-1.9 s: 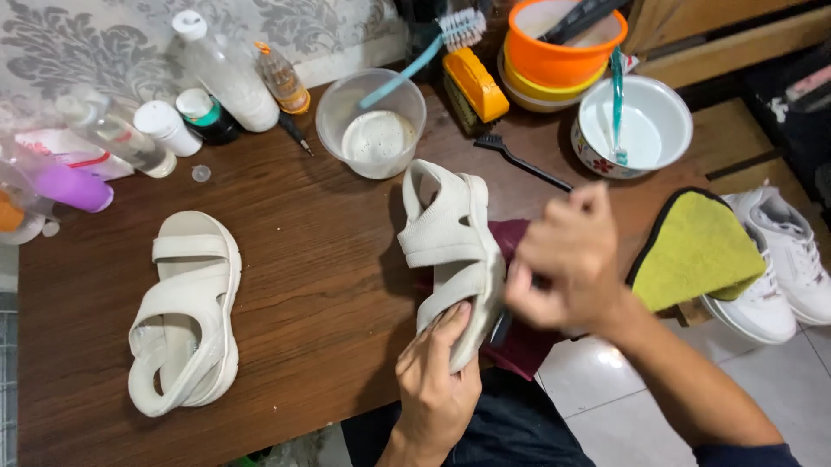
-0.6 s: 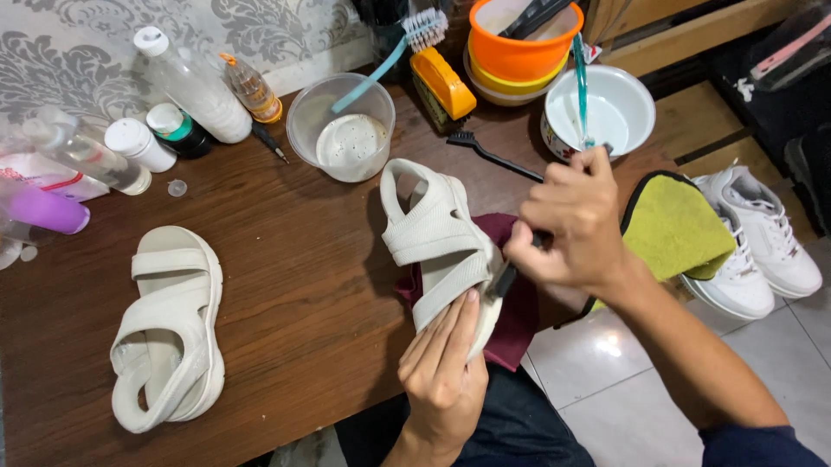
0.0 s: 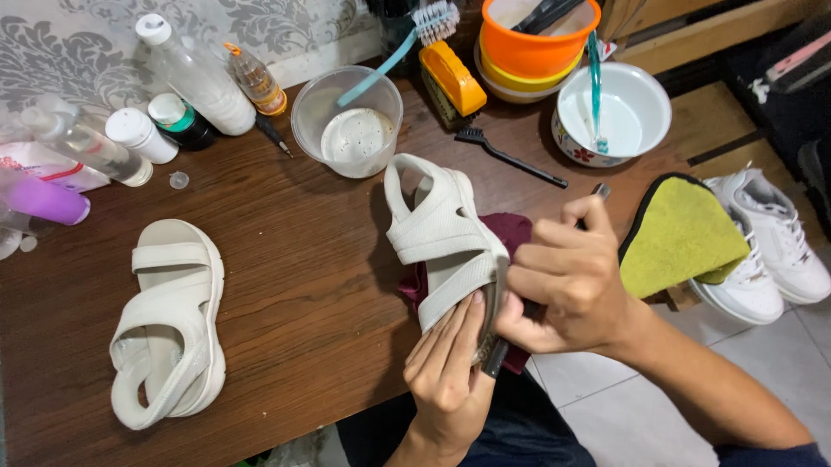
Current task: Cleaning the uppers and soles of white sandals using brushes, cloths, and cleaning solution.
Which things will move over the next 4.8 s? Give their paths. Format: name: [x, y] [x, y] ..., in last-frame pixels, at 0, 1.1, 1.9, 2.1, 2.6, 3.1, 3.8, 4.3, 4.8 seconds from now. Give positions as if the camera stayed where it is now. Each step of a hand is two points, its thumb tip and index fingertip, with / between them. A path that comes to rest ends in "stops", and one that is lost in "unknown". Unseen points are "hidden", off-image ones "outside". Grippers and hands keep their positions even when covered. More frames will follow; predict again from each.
white sandal: [448, 253] [440, 262] [429, 268] [427, 268] [430, 263] [452, 243] [459, 238] [461, 240] [455, 241]
small brush with pale bristles: [539, 296] [520, 285] [507, 238] [503, 262] [509, 289] [555, 297] [568, 290] [556, 288] [543, 292]
left hand: [483, 323]/[480, 299] [460, 320]/[467, 309] [458, 326]/[438, 316] [454, 325]/[438, 316] [450, 329]/[439, 306] [476, 304]/[466, 304] [495, 300]/[487, 297] [503, 309]/[487, 302] [488, 304]/[480, 306]
right hand: [509, 283]/[546, 304] [525, 252]/[539, 274] [505, 214]/[515, 241] [504, 238]/[510, 265] [512, 262]/[519, 288] [546, 273]/[557, 292] [544, 279]/[564, 299] [524, 277]/[551, 301] [513, 277]/[539, 296]

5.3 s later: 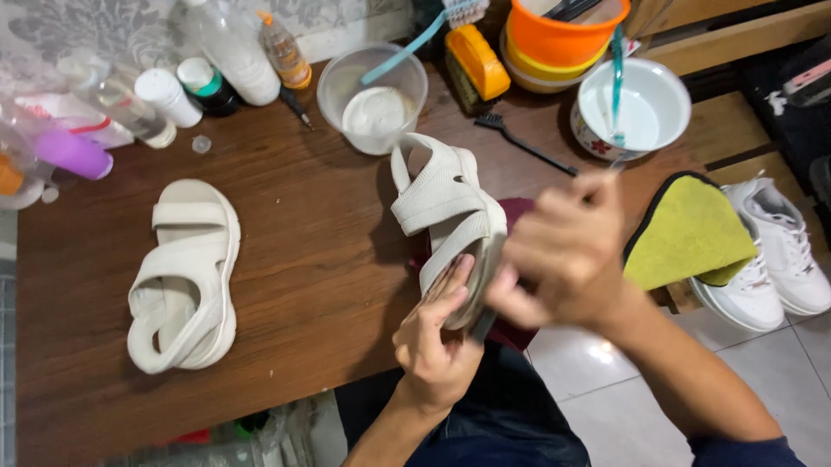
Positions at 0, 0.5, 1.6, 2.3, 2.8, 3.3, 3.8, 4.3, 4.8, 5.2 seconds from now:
white sandal: [451, 224] [380, 254] [360, 235] [365, 221] [372, 219] [368, 222] [371, 222] [361, 222] [353, 216] [350, 217]
small brush with pale bristles: [526, 275] [460, 297] [453, 226] [474, 214] [483, 212] [479, 219] [479, 228] [524, 266] [449, 316] [439, 343]
maroon cloth: [504, 266] [504, 266] [504, 266] [504, 266] [504, 266] [504, 266] [504, 266] [504, 266] [410, 227] [412, 235]
left hand: [488, 298]/[465, 296] [408, 331]/[403, 337] [404, 296]/[390, 310] [416, 270]/[401, 286] [421, 269]/[407, 281] [419, 274]/[379, 289] [420, 273]/[383, 288] [408, 274]/[366, 290] [418, 297]/[368, 292] [420, 289]/[364, 287]
right hand: [503, 260]/[529, 284] [442, 286]/[477, 305] [430, 211]/[471, 230] [467, 194]/[490, 217] [469, 190]/[501, 215] [469, 199]/[497, 224] [468, 207]/[490, 232] [497, 285]/[508, 225] [412, 283]/[399, 256] [409, 289]/[399, 271]

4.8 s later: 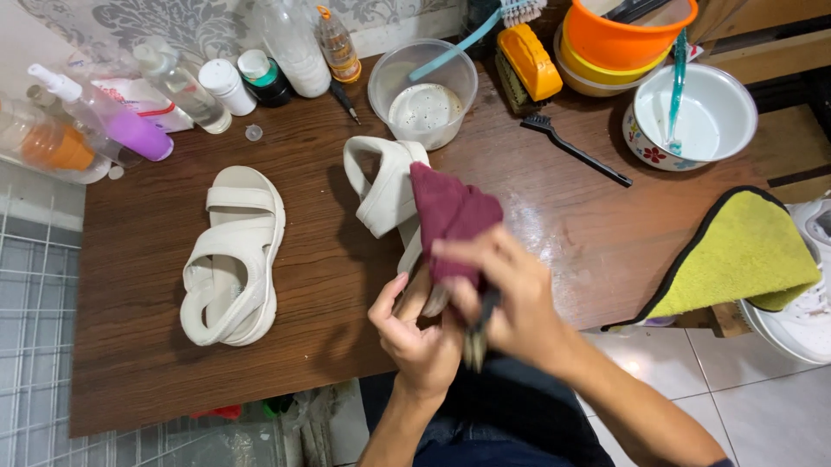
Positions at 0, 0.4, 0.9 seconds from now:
white sandal: [395, 208] [393, 208] [390, 224]
small brush with pale bristles: [487, 311] [475, 338] [446, 375]
maroon cloth: [454, 221] [452, 229] [446, 268]
left hand: [452, 292]/[405, 282] [456, 284]/[402, 277] [429, 312]/[395, 304]
right hand: [452, 277]/[440, 249] [447, 282]/[439, 264] [416, 335]/[416, 315]

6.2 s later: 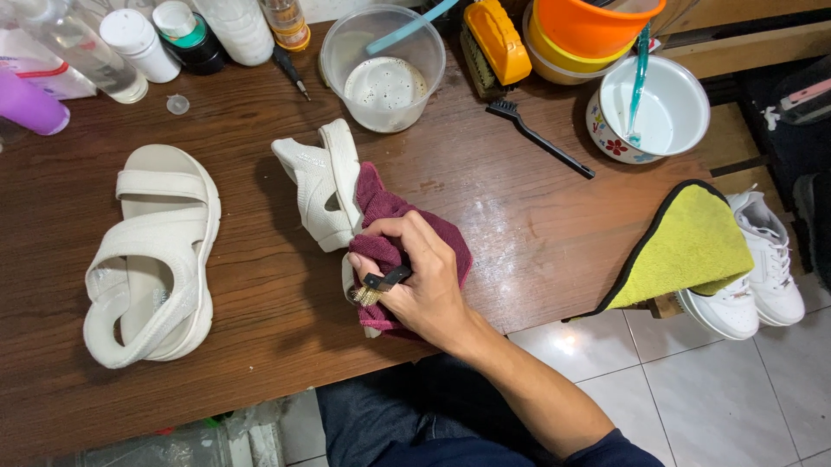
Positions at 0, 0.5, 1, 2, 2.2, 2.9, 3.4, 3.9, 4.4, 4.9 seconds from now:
white sandal: [330, 208] [334, 206] [332, 217] [357, 209] [354, 211] [352, 209] [341, 235] [332, 233] [338, 243] [341, 267]
small brush with pale bristles: [396, 276] [401, 271] [400, 278] [406, 366] [419, 277] [398, 306] [374, 194] [381, 267] [373, 205] [370, 132]
maroon cloth: [409, 246] [410, 241] [402, 250] [428, 269] [419, 243] [416, 249] [416, 200] [401, 217] [427, 215] [422, 219]
right hand: [354, 252]/[365, 233] [360, 249]/[371, 228] [357, 256]/[367, 236] [391, 310]/[401, 298] [391, 254]/[402, 248] [390, 265]/[397, 263] [371, 202]/[364, 188] [363, 250]/[352, 233] [381, 208]/[362, 198] [365, 154]/[369, 146]

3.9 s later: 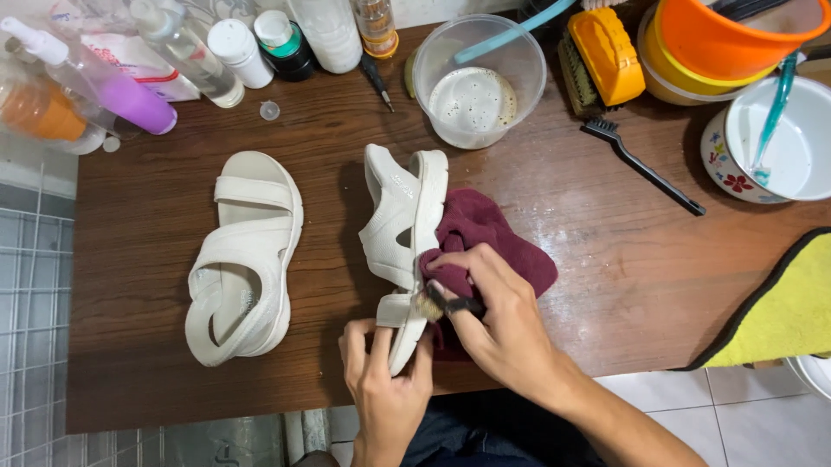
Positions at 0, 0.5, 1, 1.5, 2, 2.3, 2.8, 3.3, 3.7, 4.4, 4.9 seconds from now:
white sandal: [406, 253] [412, 264] [414, 290] [412, 289] [420, 252] [416, 276] [381, 289] [402, 315] [434, 334] [403, 362] [363, 373]
small brush with pale bristles: [461, 304] [460, 239] [463, 161] [464, 181] [606, 240] [582, 258] [554, 284] [543, 306] [611, 332] [526, 375] outside
maroon cloth: [486, 253] [521, 258] [515, 262] [515, 264] [595, 349] [568, 335] [563, 290] [593, 322] [596, 407] [549, 386] outside
left hand: [408, 335]/[406, 324] [417, 339]/[420, 326] [410, 374]/[415, 365] [406, 374]/[410, 363] [366, 328]/[350, 306] [425, 327]/[352, 313] [433, 304]/[427, 291] [482, 345]/[454, 345] [495, 413]/[434, 344] [437, 426]/[389, 369] [439, 442]/[314, 402]
right hand: [443, 284]/[433, 265] [461, 237]/[443, 226] [448, 176]/[453, 167] [445, 180]/[442, 175] [538, 212]/[511, 209] [528, 233]/[504, 226] [514, 268]/[499, 246] [511, 286]/[504, 264] [523, 322]/[500, 281] [493, 337]/[480, 318] [501, 394]/[465, 341]

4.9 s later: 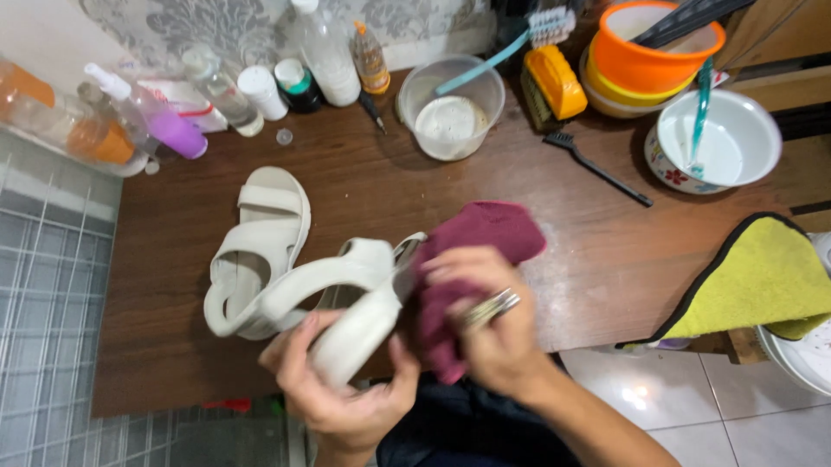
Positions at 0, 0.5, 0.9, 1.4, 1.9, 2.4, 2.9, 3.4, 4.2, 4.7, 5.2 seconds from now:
white sandal: [353, 305] [382, 334] [399, 293] [404, 285] [404, 283] [419, 279] [417, 286] [416, 285] [408, 280] [410, 290] [406, 304]
small brush with pale bristles: [491, 309] [437, 286] [527, 201] [511, 226] stops
maroon cloth: [470, 266] [443, 301] [475, 273] [473, 249] stops
small black-bristled brush: [597, 170] [597, 170] [597, 170] [597, 170] [598, 163] [517, 316] [486, 319] [470, 326] [462, 316] [488, 250] [465, 259]
left hand: [412, 355]/[314, 319] [412, 376]/[381, 386] [426, 370]/[419, 357] [410, 381]/[385, 398] [410, 344]/[402, 350] [446, 334]/[431, 302] [451, 353]/[422, 305] [458, 348]/[428, 301] [455, 349]/[431, 299] [437, 366]/[414, 317] [419, 398]/[406, 347]
right hand: [454, 303]/[433, 279] [460, 287]/[448, 266] [526, 208]/[545, 184] [584, 193]/[588, 176] [616, 177]/[618, 165] [542, 293]/[537, 307] [464, 322]/[504, 289] [444, 315]/[495, 281] [438, 292]/[486, 280] [453, 240]/[497, 247] [438, 260]/[468, 268]

